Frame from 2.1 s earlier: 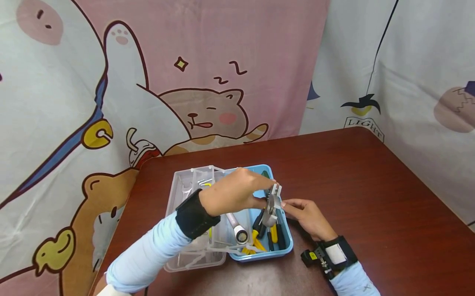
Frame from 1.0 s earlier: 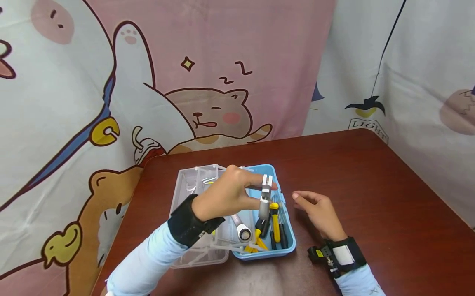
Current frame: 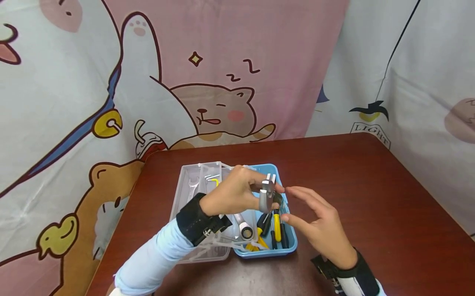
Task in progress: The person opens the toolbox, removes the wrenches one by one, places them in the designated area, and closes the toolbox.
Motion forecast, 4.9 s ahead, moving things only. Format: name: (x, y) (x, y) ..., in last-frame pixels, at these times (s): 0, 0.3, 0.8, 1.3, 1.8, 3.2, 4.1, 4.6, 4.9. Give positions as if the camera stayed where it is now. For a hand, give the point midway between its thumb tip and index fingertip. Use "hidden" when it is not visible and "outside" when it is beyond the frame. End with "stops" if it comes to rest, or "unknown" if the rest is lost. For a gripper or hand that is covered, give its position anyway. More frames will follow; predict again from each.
green-handled adjustable wrench: (272, 197) (275, 199) (273, 200) (278, 200) (297, 185) (319, 182) (334, 196) (337, 198) (340, 199)
left hand: (279, 203) (280, 206) (277, 207) (261, 204) (202, 191) (154, 196) stops
right hand: (285, 206) (281, 207) (278, 213) (280, 210) (297, 203) (322, 195) (334, 200) (338, 201) (341, 202)

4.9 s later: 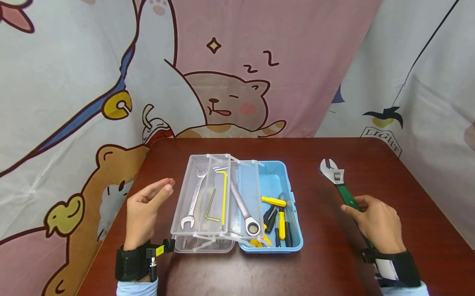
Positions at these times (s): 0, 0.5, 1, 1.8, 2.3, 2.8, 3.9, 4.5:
green-handled adjustable wrench: (350, 203) (353, 207) (354, 209) (357, 214) stops
left hand: (165, 186) (166, 186) (165, 187) (165, 188) (165, 187) (185, 189) (243, 221) (230, 209)
right hand: (351, 206) (357, 212) (358, 215) (360, 217) stops

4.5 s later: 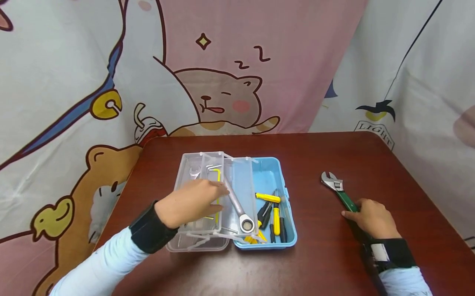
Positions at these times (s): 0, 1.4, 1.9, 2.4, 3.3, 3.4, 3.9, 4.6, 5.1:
left hand: (223, 207) (212, 227) (212, 219) (211, 197) (232, 209) (233, 212) (237, 221) (242, 223) (239, 216)

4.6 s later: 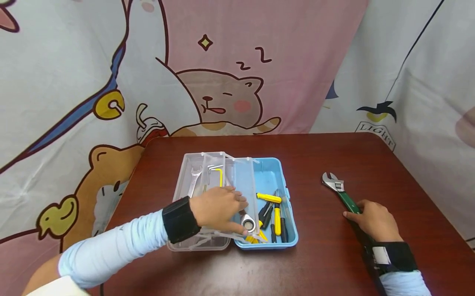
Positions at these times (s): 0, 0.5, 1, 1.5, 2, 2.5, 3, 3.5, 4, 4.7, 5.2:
silver double-ended ring wrench: (235, 199) (236, 199) (236, 199) (235, 200) (238, 195) (238, 189) (236, 181) (238, 174) (250, 178) (272, 190) (279, 198)
left hand: (244, 223) (240, 215) (242, 213) (243, 215) (242, 208) (242, 197) (241, 189) (237, 177) (249, 179) (272, 189) (280, 193)
right hand: (355, 213) (355, 213) (355, 213) (355, 213) (355, 214) (355, 214) (355, 213) (356, 210) (346, 194) (315, 194) (287, 205)

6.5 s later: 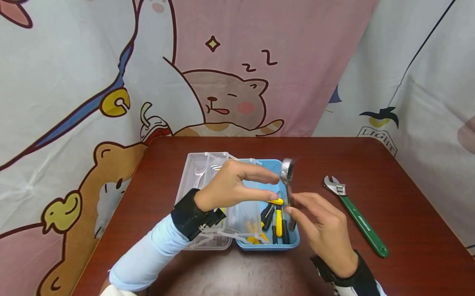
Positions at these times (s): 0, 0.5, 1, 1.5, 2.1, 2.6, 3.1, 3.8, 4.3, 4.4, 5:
silver double-ended ring wrench: (289, 196) (311, 189) (333, 190) (349, 196) (359, 203) (369, 208) (375, 212) (376, 215) stops
left hand: (275, 191) (249, 183) (231, 185) (216, 188) (202, 193) (195, 198) stops
right hand: (290, 207) (310, 200) (333, 197) (350, 198) (358, 205) (370, 212) (375, 219) (379, 221) stops

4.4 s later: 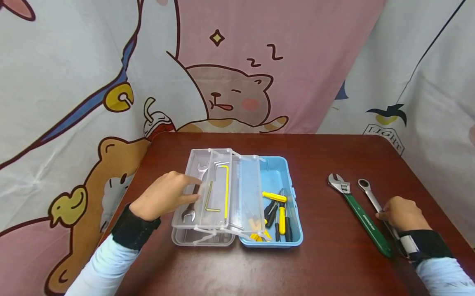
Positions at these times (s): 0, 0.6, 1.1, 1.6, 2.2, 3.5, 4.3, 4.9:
small silver open-end wrench: (196, 191) (196, 191) (196, 191) (196, 191) (198, 192) (207, 187) (215, 184) (229, 183)
left hand: (199, 195) (197, 198) (192, 198) (193, 195) (195, 194) (203, 190) (212, 182) (228, 183)
right hand: (384, 221) (383, 222) (383, 221) (383, 221) (383, 222) (353, 194) (326, 197) (309, 198)

